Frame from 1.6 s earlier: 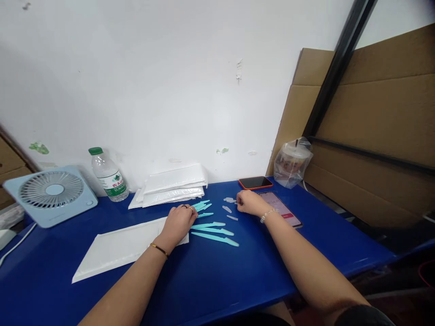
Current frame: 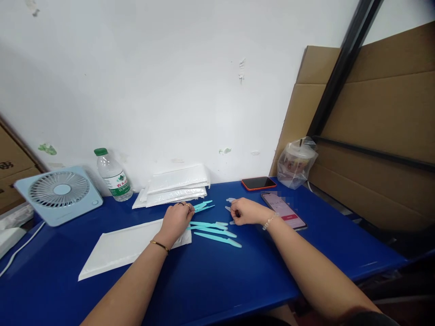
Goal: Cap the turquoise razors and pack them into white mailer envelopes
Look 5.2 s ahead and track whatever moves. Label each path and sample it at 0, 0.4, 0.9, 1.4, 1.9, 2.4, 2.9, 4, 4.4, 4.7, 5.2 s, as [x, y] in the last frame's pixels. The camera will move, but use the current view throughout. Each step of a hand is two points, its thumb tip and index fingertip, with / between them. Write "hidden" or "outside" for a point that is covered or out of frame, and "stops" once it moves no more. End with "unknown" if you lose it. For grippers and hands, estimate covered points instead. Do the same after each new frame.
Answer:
turquoise razor: hidden hidden hidden hidden [204, 204] [204, 204] [210, 203] [209, 217] stops
clear plastic razor cap: [232, 222] [232, 226] [226, 208] [217, 209] hidden hidden hidden hidden hidden hidden hidden
left hand: [193, 211]/[193, 214] [193, 211]/[194, 214] [201, 211]/[202, 213] [204, 213]/[205, 216] [197, 217]/[197, 215] [199, 210]/[198, 215] [202, 208]/[200, 214] [194, 212]/[193, 213] [198, 211]/[197, 212] [199, 210]/[199, 210] [201, 210]/[201, 210]
right hand: [238, 221]/[237, 221] [238, 230]/[235, 226] [228, 207]/[223, 208] [220, 213]/[217, 213] [232, 210]/[228, 208] [229, 205]/[224, 201] [225, 197]/[225, 195] [230, 203]/[224, 201] [231, 204]/[225, 203] [228, 197]/[230, 196] [222, 201]/[225, 199]

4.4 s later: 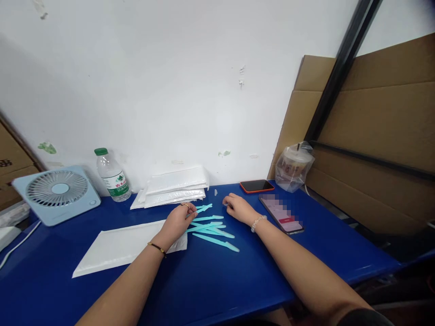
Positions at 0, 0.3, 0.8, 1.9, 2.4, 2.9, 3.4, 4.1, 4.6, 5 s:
clear plastic razor cap: [215, 192] [215, 192] [215, 192] [216, 194] [223, 200] [210, 208] [209, 208] [209, 208] hidden hidden
left hand: [197, 213]/[196, 213] [198, 212]/[198, 211] [199, 212]/[200, 211] [193, 215]/[197, 212] [193, 217]/[194, 218] [195, 217]/[196, 215] [194, 214]/[196, 212] [195, 213]/[196, 212] [204, 225]/[203, 210] [205, 230]/[204, 226]
right hand: [230, 206]/[224, 205] [227, 199]/[229, 198] [221, 202]/[224, 201] [220, 197]/[214, 196] [224, 200]/[224, 200] [211, 208]/[210, 207] [208, 208]/[207, 208] [208, 208]/[207, 207] [209, 212]/[209, 213] [217, 234]/[211, 226]

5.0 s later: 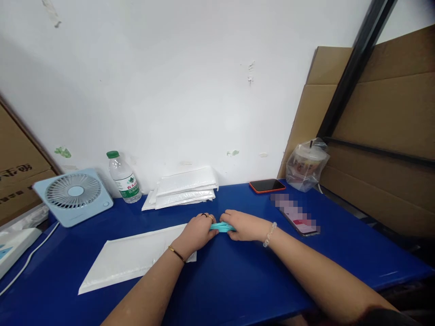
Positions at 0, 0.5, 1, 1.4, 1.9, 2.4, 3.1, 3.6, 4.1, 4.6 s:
white mailer envelope: [136, 255] [136, 255] [136, 255] [136, 255] [158, 240] [174, 229] [215, 213] [208, 221] [194, 240] [232, 235]
bunch of turquoise razors: [222, 226] [223, 224] [218, 215] [238, 205] [248, 197] [238, 210] [265, 199] [232, 193] hidden hidden
left hand: [216, 231]/[215, 227] [221, 229]/[221, 226] [230, 226]/[228, 228] [198, 261]/[203, 213] [205, 226]/[203, 212] [205, 219]/[210, 217] [207, 230]/[212, 203] unknown
right hand: [229, 235]/[223, 227] [231, 228]/[226, 222] [219, 230]/[213, 192] [227, 201]/[225, 209] [238, 188]/[236, 189] [225, 224]/[221, 211] [245, 204]/[239, 202] [209, 217]/[204, 224] [226, 251]/[199, 208] [261, 223]/[247, 215]

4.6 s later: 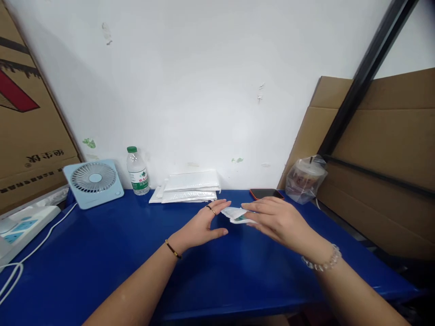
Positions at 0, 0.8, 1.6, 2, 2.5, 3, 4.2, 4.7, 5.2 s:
white mailer envelope: [236, 215] [239, 237] [255, 183] [244, 193] stops
white mailer envelope: [192, 181] [192, 181] [192, 181] [192, 181] [191, 182] [201, 200] [151, 183] [179, 181] [169, 216]
bunch of turquoise razors: hidden hidden hidden hidden hidden hidden [206, 232] [202, 237] [215, 236]
left hand: [226, 231]/[231, 202] [236, 264]/[235, 263] [220, 212]/[219, 216] [220, 212]/[220, 216] [220, 212]/[220, 213] [192, 193]/[199, 187] [161, 177]/[160, 161] [194, 189]/[183, 166] [194, 218]/[197, 207]
right hand: [257, 220]/[246, 212] [251, 264]/[248, 258] [277, 180]/[274, 180] [266, 191]/[265, 193] [218, 178]/[221, 183] [229, 205]/[225, 196] [213, 242]/[207, 219] [215, 242]/[204, 227] [238, 223]/[235, 219]

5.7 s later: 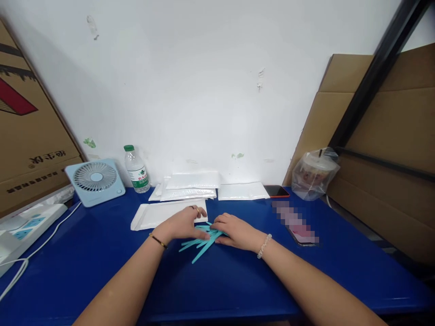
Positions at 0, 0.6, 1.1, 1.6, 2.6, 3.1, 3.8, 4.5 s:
bunch of turquoise razors: [206, 238] [223, 240] [216, 248] [213, 249] stops
left hand: [207, 238]/[207, 217] [216, 253]/[217, 238] [218, 247]/[217, 240] [215, 226]/[212, 230] [218, 229]/[215, 231] [210, 221]/[211, 221] [208, 224]/[209, 219] [212, 225]/[212, 228]
right hand: [216, 243]/[209, 231] [244, 247]/[233, 235] [228, 241]/[227, 235] [226, 225]/[228, 226] [237, 228]/[239, 229] [235, 233]/[236, 231] [239, 225]/[240, 224] [236, 225]/[237, 227]

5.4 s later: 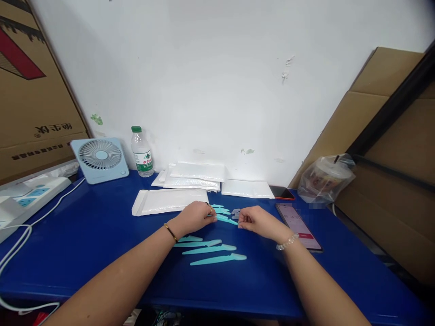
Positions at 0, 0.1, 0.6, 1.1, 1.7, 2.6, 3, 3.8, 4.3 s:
turquoise razor: [218, 259] [218, 259] [218, 259] [218, 259] [218, 259] [218, 259] [218, 259] [218, 259] [214, 240]
turquoise razor: [209, 249] [209, 249] [209, 249] [209, 249] [209, 249] [222, 221] hidden hidden hidden
left hand: [217, 219]/[214, 221] [213, 216]/[211, 216] [215, 217]/[215, 216] [215, 214]/[214, 214] [209, 214]/[211, 208] [217, 223]/[215, 225] [215, 219]/[213, 220] [212, 211]/[214, 210] [216, 214]/[214, 216]
right hand: [239, 224]/[243, 227] [241, 220]/[244, 221] [217, 244]/[218, 240] [237, 214]/[237, 216] [230, 233]/[231, 226] [229, 226]/[227, 225] [234, 217]/[234, 221] [221, 233]/[216, 235] [227, 241]/[228, 239]

